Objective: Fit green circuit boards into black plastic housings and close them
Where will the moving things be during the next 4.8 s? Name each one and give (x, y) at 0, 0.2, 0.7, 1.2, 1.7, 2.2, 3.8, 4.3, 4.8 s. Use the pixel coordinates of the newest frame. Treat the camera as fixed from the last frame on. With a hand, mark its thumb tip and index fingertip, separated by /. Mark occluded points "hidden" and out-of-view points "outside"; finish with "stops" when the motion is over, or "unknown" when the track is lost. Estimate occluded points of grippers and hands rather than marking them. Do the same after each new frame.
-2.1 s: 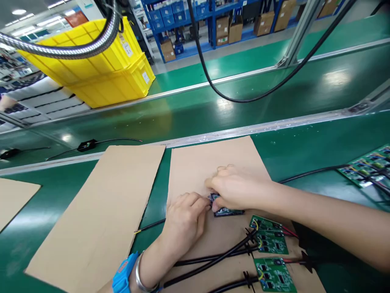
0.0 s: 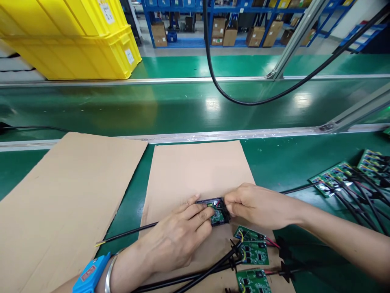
black housing with wired circuit board: (214, 212) (213, 211) (210, 210) (212, 210) (210, 209) (208, 208) (79, 113) stops
left hand: (193, 234)/(212, 226) (195, 234)/(212, 225) (199, 230)/(223, 208) (204, 226)/(225, 195) (194, 221)/(208, 194) (188, 224)/(192, 214) unknown
right hand: (232, 205)/(242, 217) (233, 207)/(242, 219) (233, 211)/(241, 221) (235, 202)/(232, 209) (233, 204)/(227, 203) (209, 212)/(213, 192) unknown

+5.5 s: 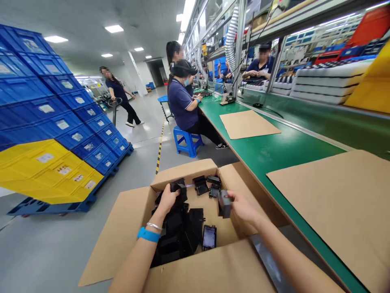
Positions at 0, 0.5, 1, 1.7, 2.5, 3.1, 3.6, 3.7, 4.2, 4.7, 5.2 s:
black plastic housing: (224, 203) (330, 255) outside hidden hidden hidden hidden hidden hidden hidden hidden
black plastic housing: hidden (268, 245) outside hidden hidden hidden hidden hidden hidden hidden hidden
bunch of black plastic housings: (178, 190) (248, 196) outside outside outside stops
right hand: (217, 201)/(216, 202) (313, 241)/(292, 243) unknown

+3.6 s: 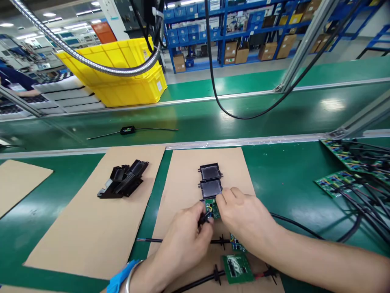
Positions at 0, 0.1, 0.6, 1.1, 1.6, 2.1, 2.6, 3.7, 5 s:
black plastic housing: (213, 209) (212, 210) (211, 213) (211, 210) (211, 210) (214, 212) (213, 206) (214, 205) (218, 197)
left hand: (207, 223)/(208, 227) (205, 219)/(206, 224) (202, 221)/(203, 200) (192, 214)/(196, 213) (188, 217)/(197, 219) (190, 210)/(195, 214) (200, 216)/(206, 213) (203, 222)/(211, 223) (195, 201)/(201, 200)
right hand: (230, 208)/(222, 208) (223, 209)/(215, 206) (217, 205)/(214, 207) (220, 202)/(213, 207) (215, 202)/(211, 208) (202, 207)/(203, 197) (224, 199)/(226, 195) (234, 208)/(231, 211) (240, 194)/(238, 201)

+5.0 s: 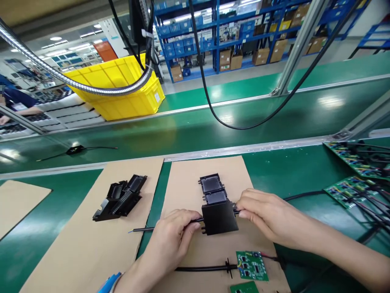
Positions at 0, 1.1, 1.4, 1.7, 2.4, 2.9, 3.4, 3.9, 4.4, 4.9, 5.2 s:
green circuit board with cables: (252, 265) (251, 268) (232, 242) (228, 235) (219, 223) (217, 225) (215, 226) (216, 225) (217, 226) (221, 228) (221, 226)
black plastic housing: (219, 218) (173, 148) stops
black plastic housing: (216, 197) (225, 213) (224, 221) (224, 221) (215, 222) (214, 221) (215, 222) (221, 223) (223, 222) (224, 227) (223, 227)
left hand: (195, 222)/(202, 220) (219, 228)/(223, 222) (235, 253)/(235, 242) (219, 234)/(222, 235) (212, 238)/(213, 214) (214, 239)/(214, 213) (216, 243)/(213, 213) (213, 229)/(205, 241) (200, 223)/(206, 226) (200, 225)/(207, 224) (201, 223)/(207, 220)
right hand: (243, 211)/(242, 220) (266, 263)/(267, 263) (250, 239)/(248, 242) (235, 231)/(221, 223) (225, 213)/(223, 217) (221, 221)/(221, 223) (222, 219)/(223, 224) (220, 223)/(221, 224) (219, 222)/(216, 222) (211, 227)/(213, 213) (213, 227)/(215, 212)

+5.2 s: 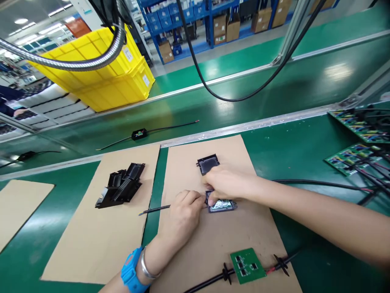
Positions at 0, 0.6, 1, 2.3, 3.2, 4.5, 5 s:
green circuit board with cables: (221, 203) (222, 197) (214, 193) (216, 192) (213, 189) (222, 207) (207, 116)
black plastic housing: (221, 203) (222, 196) (214, 194) (215, 192) (212, 190) (222, 208) (207, 116)
left hand: (200, 202)/(206, 199) (219, 215)/(228, 209) (217, 214)/(227, 208) (213, 217)/(225, 209) (212, 213)/(226, 200) (177, 207)/(181, 208) (194, 127)/(191, 120)
right hand: (212, 204)/(214, 191) (231, 210)/(223, 197) (244, 191)/(238, 193) (238, 198)/(239, 205) (241, 195)/(235, 199) (273, 182)/(268, 186) (256, 107)/(247, 107)

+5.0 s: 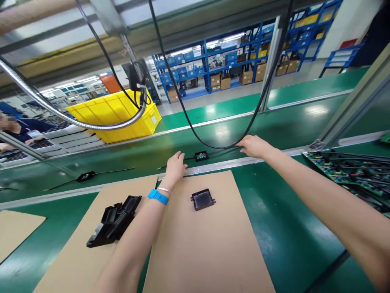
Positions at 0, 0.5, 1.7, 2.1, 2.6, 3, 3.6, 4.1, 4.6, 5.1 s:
green circuit board with cables: (201, 155) (168, 167) stops
green circuit board with cables: outside outside (208, 235) (209, 239) (213, 248) (211, 246) (213, 248) (219, 253) (221, 247) (219, 250)
black plastic housing: (201, 155) (168, 167) stops
black plastic housing: (202, 199) (212, 232) (210, 238) (210, 241) (213, 248) (211, 247) (213, 248) (218, 253) stops
left hand: (191, 163)/(189, 156) (215, 248)/(213, 224) (204, 254)/(203, 226) (203, 254)/(205, 229) (201, 263)/(202, 238) (201, 249)/(200, 250) (193, 253)/(205, 243) (188, 249)/(202, 246) (213, 265)/(224, 254) (209, 263)/(222, 259)
right hand: (241, 149)/(235, 148) outside (213, 236)/(211, 231) (213, 235)/(215, 236) (217, 241)/(220, 248) (216, 241)/(219, 248) (216, 242)/(213, 244) (202, 247)/(203, 236) (226, 270)/(222, 242) (241, 242)/(235, 248)

